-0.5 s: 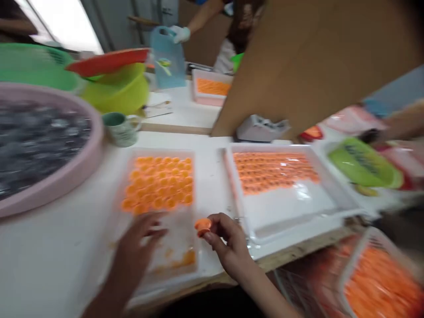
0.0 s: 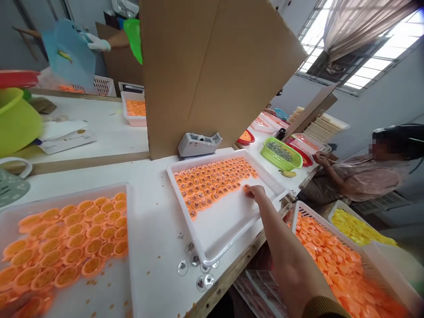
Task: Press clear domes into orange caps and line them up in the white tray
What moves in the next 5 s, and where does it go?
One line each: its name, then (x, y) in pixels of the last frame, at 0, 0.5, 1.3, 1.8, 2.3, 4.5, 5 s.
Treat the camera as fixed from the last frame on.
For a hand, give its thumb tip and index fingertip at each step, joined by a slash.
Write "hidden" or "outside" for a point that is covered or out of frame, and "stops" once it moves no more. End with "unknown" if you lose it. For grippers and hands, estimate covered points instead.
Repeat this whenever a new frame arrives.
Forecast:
orange cap: hidden outside outside outside outside (133, 305) hidden
clear dome: hidden hidden (123, 316) outside outside hidden hidden
left hand: (81, 269)/(98, 260) (70, 317)/(73, 308) outside/(67, 317) outside outside unknown

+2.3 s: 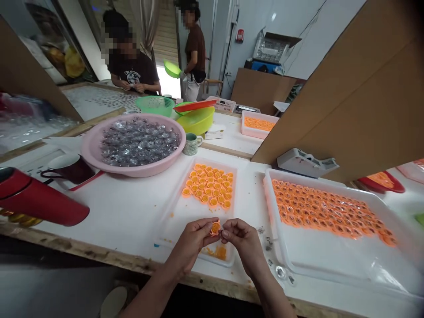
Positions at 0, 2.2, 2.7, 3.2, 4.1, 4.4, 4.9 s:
orange cap: (215, 228) (244, 228) hidden hidden hidden hidden hidden
orange cap: hidden hidden hidden hidden (213, 225) (214, 225) (205, 227)
clear dome: hidden hidden hidden hidden hidden (245, 237) (209, 226)
right hand: (221, 232)/(224, 230) (247, 236)/(246, 230) unknown

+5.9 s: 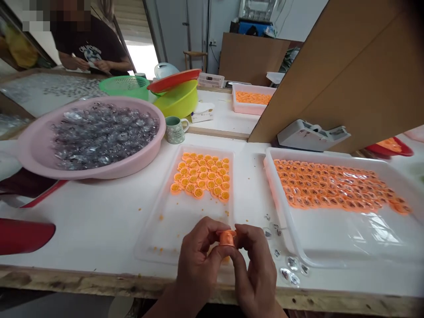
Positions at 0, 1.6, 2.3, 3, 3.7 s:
orange cap: (227, 238) outside hidden hidden hidden
orange cap: hidden (211, 197) (201, 230) (216, 243) (215, 236)
clear dome: hidden hidden (252, 238) (216, 240) (233, 237)
left hand: (232, 244)/(231, 235) (213, 198)/(209, 196) (214, 232)/(211, 221) (223, 239)/(225, 233) (217, 226)/(223, 230)
right hand: (235, 247)/(233, 237) outside/(423, 192) (251, 240)/(250, 241) (228, 242)/(223, 250) (235, 244)/(232, 236)

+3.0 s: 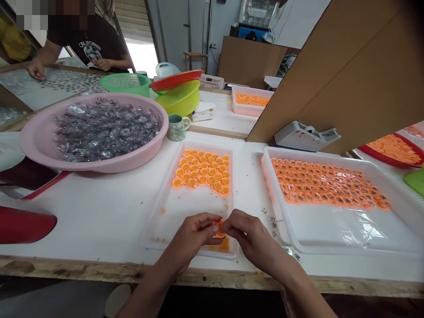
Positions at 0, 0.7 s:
clear dome: (218, 227) (234, 225)
left hand: (226, 225)/(227, 221) (220, 213)/(225, 218)
right hand: (230, 229)/(225, 236) (236, 231)/(233, 224)

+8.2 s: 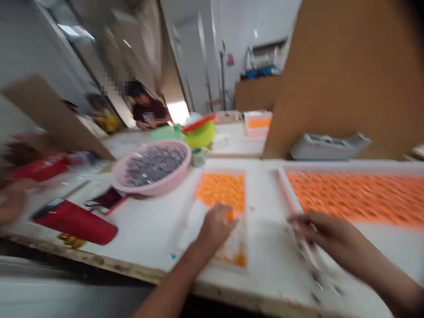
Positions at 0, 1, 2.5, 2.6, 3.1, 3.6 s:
orange cap: (229, 215) (245, 222) (247, 230) (248, 234) (252, 232) (259, 232)
clear dome: hidden (253, 227) (254, 238) (255, 242) (253, 230) hidden
left hand: (236, 222)/(236, 214) (251, 227)/(254, 219) (251, 235)/(249, 228) (253, 240)/(252, 232) (255, 242)/(257, 236) (260, 240)/(258, 229)
right hand: (285, 206)/(281, 205) (254, 224)/(259, 229) (256, 238)/(257, 237) (255, 240)/(259, 240) (257, 242)/(259, 243) (265, 240)/(265, 238)

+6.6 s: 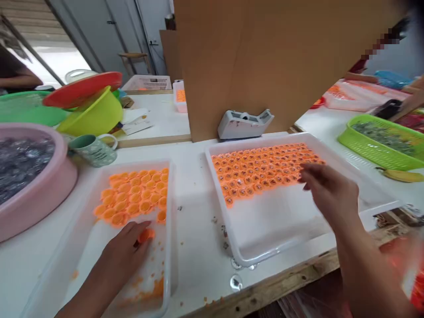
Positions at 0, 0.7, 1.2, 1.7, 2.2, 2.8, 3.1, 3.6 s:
orange cap: (146, 235) (113, 276) (117, 278) (121, 285) (129, 295) outside (131, 304) (230, 214)
clear dome: (180, 208) (181, 226) (183, 243) (145, 274) (142, 282) hidden hidden hidden
left hand: (150, 234)/(151, 227) (129, 273)/(128, 269) (114, 271)/(129, 258) (119, 276)/(137, 267) (132, 308)/(146, 270) outside/(129, 312) (130, 317)/(132, 287) (158, 234)/(158, 221)
right hand: (291, 188)/(285, 179) (184, 225)/(178, 224) (176, 244)/(177, 239) (136, 289)/(143, 285) (136, 296)/(139, 294) (135, 317)/(137, 316) (137, 310)/(133, 296) (228, 220)/(234, 217)

